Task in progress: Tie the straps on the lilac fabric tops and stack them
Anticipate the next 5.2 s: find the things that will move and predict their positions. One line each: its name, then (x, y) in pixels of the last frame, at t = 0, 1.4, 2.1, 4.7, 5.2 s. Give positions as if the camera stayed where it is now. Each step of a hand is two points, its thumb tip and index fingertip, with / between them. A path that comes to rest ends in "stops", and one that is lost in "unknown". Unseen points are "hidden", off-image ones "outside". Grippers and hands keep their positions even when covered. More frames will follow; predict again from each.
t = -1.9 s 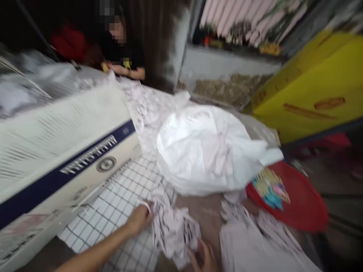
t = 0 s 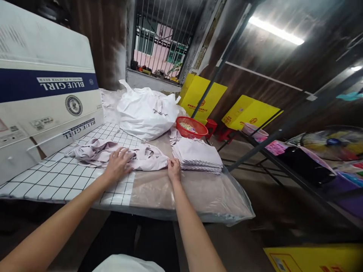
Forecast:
lilac strappy top: (150, 159) (152, 185) (153, 187) (153, 196) (153, 196)
left hand: (131, 163)/(132, 156) (146, 172)/(142, 175) (135, 167)/(135, 170) (189, 151)/(189, 152) unknown
right hand: (167, 158)/(166, 163) (168, 194)/(170, 192) (181, 201)/(183, 207) unknown

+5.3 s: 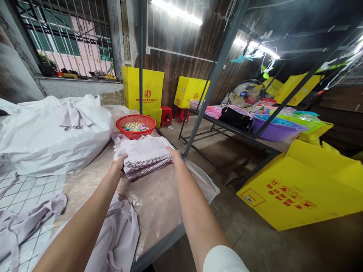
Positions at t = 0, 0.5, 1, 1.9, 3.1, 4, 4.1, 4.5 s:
lilac strappy top: (116, 234) (116, 234) (116, 234) (116, 234) (116, 234) (116, 234) (116, 234) (102, 229)

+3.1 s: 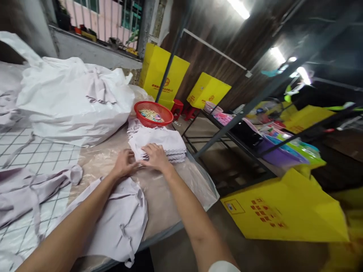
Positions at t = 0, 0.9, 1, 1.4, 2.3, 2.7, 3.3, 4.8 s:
lilac strappy top: (116, 219) (116, 219) (116, 219) (106, 205) (96, 208) (98, 196) (95, 198) (108, 165)
left hand: (134, 161)/(132, 154) (145, 143)/(142, 133) (128, 174)/(128, 162) (90, 207)/(81, 204) outside (27, 178)/(6, 184) (58, 185)/(35, 187) (40, 188)/(37, 197)
right hand: (139, 158)/(140, 149) (164, 139)/(167, 134) (143, 175)/(143, 165) (142, 187)/(143, 191) (142, 232)/(145, 227) (137, 207)/(142, 207) (128, 186)/(130, 182) (144, 178)/(136, 180)

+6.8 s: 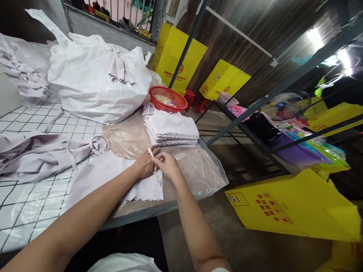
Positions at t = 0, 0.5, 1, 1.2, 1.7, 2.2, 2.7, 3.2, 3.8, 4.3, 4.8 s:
lilac strappy top: (113, 178) (113, 178) (124, 182) (128, 181) (130, 180) (127, 182) (127, 182) (127, 184) (127, 186) stops
left hand: (158, 164)/(164, 157) (160, 165)/(161, 157) (158, 151)/(157, 157) (151, 146)/(150, 149) (153, 148)/(155, 150) (149, 149)/(152, 150) (148, 148)/(151, 147) (133, 167)/(135, 165) (138, 166)/(136, 168) stops
right hand: (153, 159)/(157, 161) (164, 175)/(163, 174) (170, 154)/(167, 154) (172, 134)/(169, 134) (164, 128)/(163, 129) (161, 183)/(160, 181) (159, 161)/(160, 160) (141, 159)/(144, 159) (142, 163)/(142, 164) stops

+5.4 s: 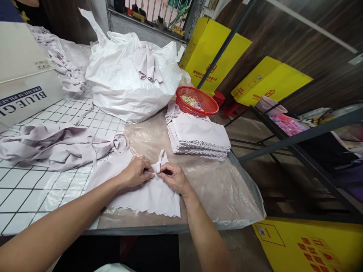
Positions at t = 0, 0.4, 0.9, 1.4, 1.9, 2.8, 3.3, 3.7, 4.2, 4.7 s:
lilac strappy top: (139, 193) (137, 195) (138, 194) (137, 194) (142, 191) (149, 184) stops
red plastic basket: (196, 102) (196, 102) (196, 102) (196, 102) (196, 102) (201, 98) (198, 92) stops
left hand: (155, 174)/(151, 178) (154, 174)/(151, 177) (154, 174)/(151, 177) (153, 175)/(149, 178) (153, 178)/(153, 172) (194, 90)/(190, 92) (190, 107)/(184, 109) (176, 127)/(172, 135) (188, 132)/(182, 135) (181, 121)/(180, 132)
right hand: (158, 173)/(158, 174) (158, 173)/(158, 174) (158, 173)/(158, 174) (155, 173)/(154, 175) (168, 162)/(167, 165) unknown

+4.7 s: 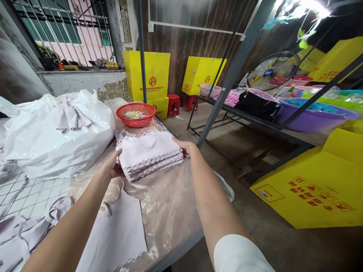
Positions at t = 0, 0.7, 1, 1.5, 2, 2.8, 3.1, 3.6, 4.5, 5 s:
lilac strappy top: (113, 234) (113, 234) (113, 234) (113, 234) (113, 234) (113, 234) (113, 234) (113, 234) (98, 237) (119, 253)
stack of lilac tops: (150, 153) (151, 153) (151, 153) (151, 154) (151, 154) (148, 145) (146, 142) (142, 139) stops
left hand: (123, 150)/(129, 159) (125, 147)/(131, 151) (125, 146)/(131, 150) (125, 146)/(131, 149) (129, 150)/(131, 150) (127, 139)/(128, 139) (127, 135)/(127, 136) (111, 155)/(107, 149) outside outside
right hand: (172, 137)/(174, 147) (173, 131)/(171, 146) (172, 130)/(171, 145) (169, 131)/(169, 144) (167, 139)/(166, 144) (162, 132)/(161, 136) (161, 130)/(160, 134) (155, 136)/(161, 134) (130, 238)/(136, 238) (157, 247)/(162, 239)

